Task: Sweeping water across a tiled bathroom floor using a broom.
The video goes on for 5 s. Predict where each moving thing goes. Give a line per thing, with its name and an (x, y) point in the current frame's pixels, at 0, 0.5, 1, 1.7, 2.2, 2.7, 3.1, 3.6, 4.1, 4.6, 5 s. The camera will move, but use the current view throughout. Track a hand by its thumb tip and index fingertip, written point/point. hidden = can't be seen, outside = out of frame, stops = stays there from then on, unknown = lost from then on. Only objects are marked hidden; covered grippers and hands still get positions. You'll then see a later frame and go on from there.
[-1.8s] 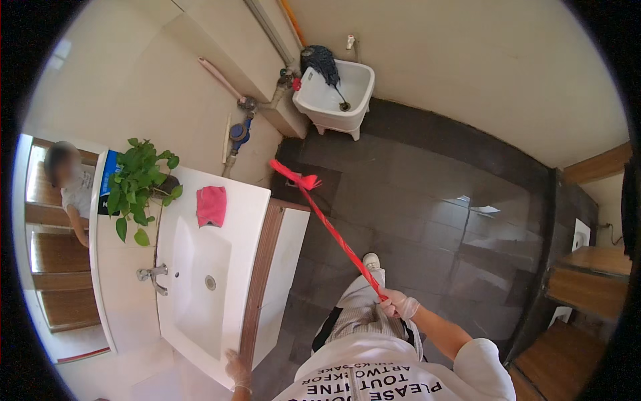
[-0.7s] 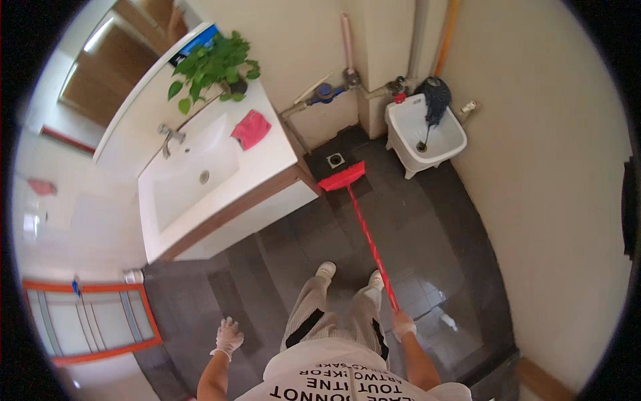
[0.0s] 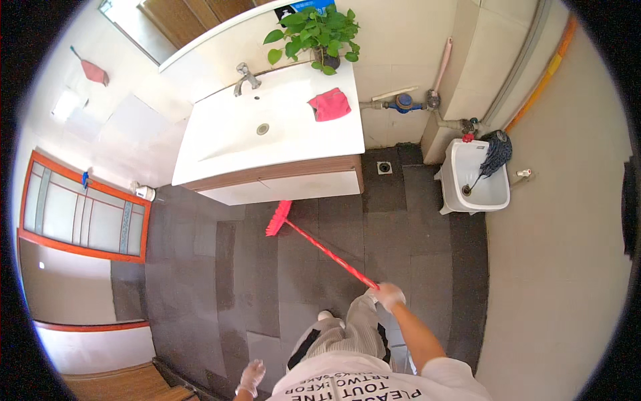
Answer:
red broom: (320, 247) (365, 233) (356, 274) (322, 276) (421, 229) (307, 253) (227, 220) (310, 234) (362, 251) (281, 316) (322, 319)
left hand: (264, 369)/(262, 362) (281, 386)/(279, 383) outside/(278, 397) outside (328, 400)/(327, 396) (334, 395)/(332, 390) (287, 391)/(287, 388) (256, 372)/(258, 369) (287, 380)/(288, 380) outside outside
right hand: (374, 289)/(381, 292) (402, 278)/(407, 287) (388, 324)/(391, 332) (376, 304)/(385, 308) (461, 279)/(463, 288) (367, 289)/(374, 295) (260, 244)/(265, 249) (357, 286)/(361, 298) (409, 320)/(411, 331) (342, 334)/(354, 331) (384, 342)/(396, 339)

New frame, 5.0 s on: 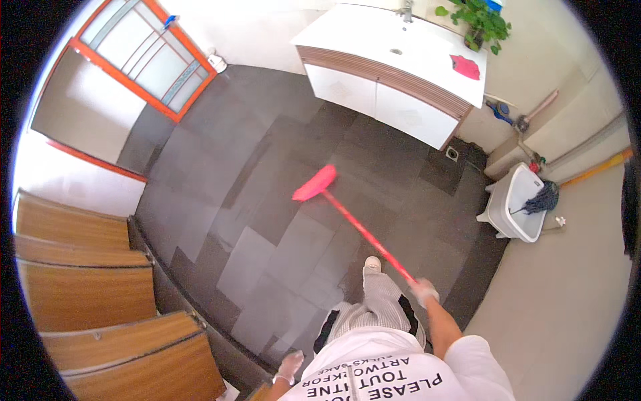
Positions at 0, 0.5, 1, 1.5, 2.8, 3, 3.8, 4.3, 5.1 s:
red broom: (362, 230) (438, 245) (281, 312) (290, 349) (273, 290) (214, 304) (372, 215) (281, 163) (188, 201)
left hand: (302, 357)/(301, 354) (288, 381)/(290, 377) outside outside (309, 385)/(306, 381) (304, 392)/(302, 388) (226, 329)/(230, 329) (229, 301)/(234, 303) (182, 282)/(188, 284)
right hand: (409, 280)/(416, 285) (455, 292)/(454, 305) (348, 330)/(358, 334) (343, 343)/(356, 337) (348, 298)/(362, 296) (252, 293)/(263, 287) (420, 265)/(437, 271) (325, 194)/(332, 204) (211, 196)/(223, 197)

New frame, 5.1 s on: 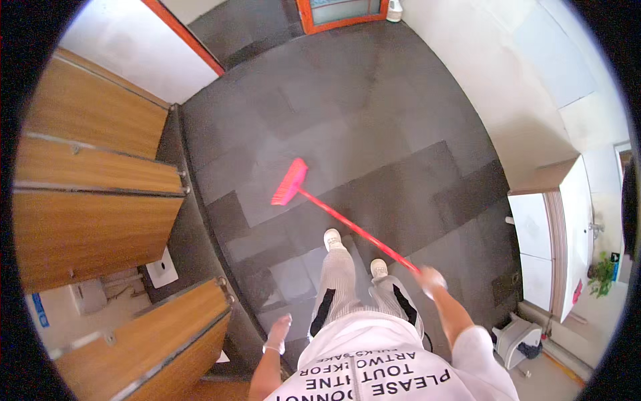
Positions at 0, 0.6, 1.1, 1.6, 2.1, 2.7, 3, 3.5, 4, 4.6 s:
red broom: (349, 224) (487, 289) (340, 160) (290, 105) (465, 188) (376, 74) (305, 19) (379, 73) (458, 115) (338, 15)
left hand: (290, 320)/(290, 317) (275, 270)/(278, 268) (279, 276)/(280, 273) (282, 249)/(285, 252) (281, 141)/(282, 145) (265, 113)/(265, 120) (251, 82)/(252, 86) (275, 65)/(277, 67) (276, 67)/(276, 73) (263, 78)/(265, 83)
right hand: (413, 273)/(421, 279) (481, 341)/(480, 348) (403, 223)/(410, 236) (346, 118)/(356, 128) (493, 256)/(496, 272) (409, 121)/(411, 133) (338, 35)/(344, 43) (397, 100)/(399, 116) (452, 143)/(449, 155) (375, 29)/(381, 39)

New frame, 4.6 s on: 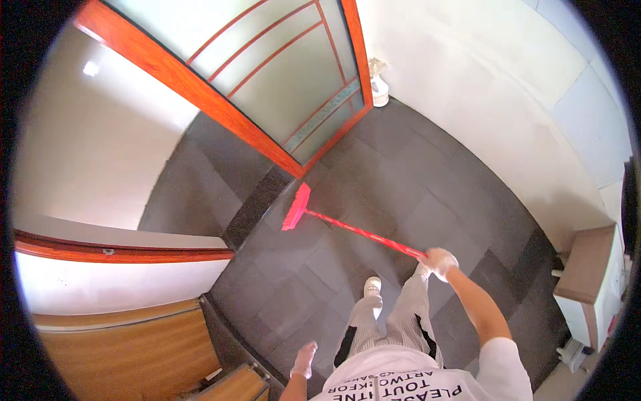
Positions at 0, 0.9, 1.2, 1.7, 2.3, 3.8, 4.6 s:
red broom: (356, 231) (489, 240) (517, 322) (506, 246) (487, 181) (531, 362) (508, 367)
left hand: (313, 349)/(316, 345) (354, 320)/(354, 316) (397, 266)/(394, 260) (382, 251)/(381, 248) (406, 188)/(400, 190) (529, 274)/(523, 268) (557, 315)/(553, 310)
right hand: (420, 256)/(429, 263) (508, 313)/(504, 324) (500, 388)/(494, 396) (513, 340)/(509, 348) (515, 246)/(510, 261) (501, 373)/(492, 371) (474, 383)/(462, 381)

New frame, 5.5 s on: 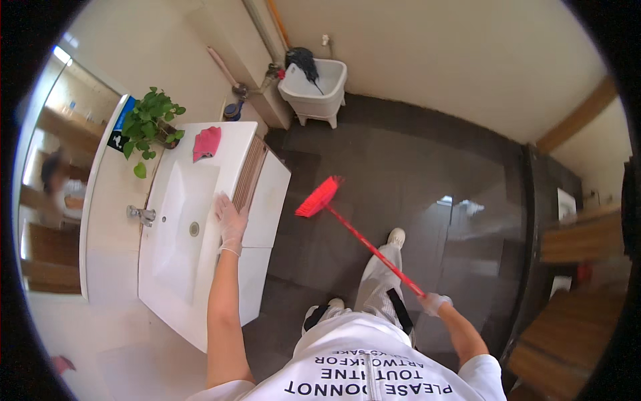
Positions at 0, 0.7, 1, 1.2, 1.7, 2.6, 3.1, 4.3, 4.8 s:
red broom: (367, 244) (398, 194) (350, 159) (339, 139) (350, 145) (329, 133) (410, 138) (393, 176) (401, 168)
left hand: (244, 210)/(222, 193) (244, 208)/(223, 201) (244, 209)/(223, 203) (246, 209)/(223, 205) (244, 212)/(223, 207) (244, 212)/(225, 205) (243, 209)/(226, 208) (238, 195)/(222, 194) (238, 197)/(223, 199)
right hand: (419, 300)/(425, 301) (473, 223)/(478, 231) (415, 179)/(421, 186) (403, 149)/(411, 158) (421, 148)/(432, 153) (386, 122)/(395, 125) (486, 169)/(493, 179) (413, 220)/(412, 199) (419, 218)/(420, 200)

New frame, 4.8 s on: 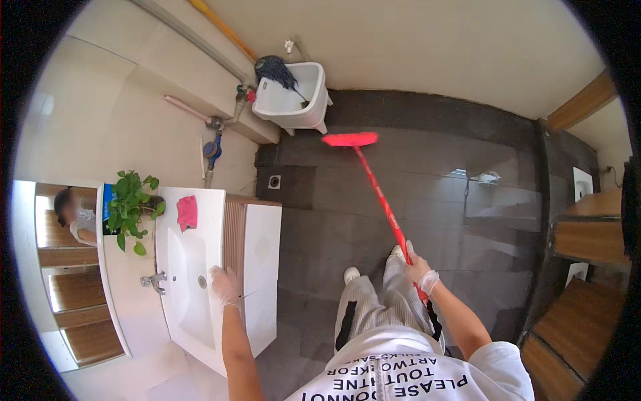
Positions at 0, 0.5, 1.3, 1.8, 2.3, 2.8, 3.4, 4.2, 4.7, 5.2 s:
red broom: (387, 209) (327, 241) (327, 261) (344, 320) outside outside outside outside outside outside
left hand: (228, 269)/(216, 271) (228, 269)/(219, 272) (229, 264)/(225, 269) (235, 272)/(228, 264) (360, 369)/(374, 364) (382, 382)/(390, 372) outside outside outside outside
right hand: (407, 266)/(410, 242) (347, 293)/(349, 272) (329, 318)/(335, 299) (359, 365)/(360, 349) outside outside outside outside outside (479, 397)/(478, 393)

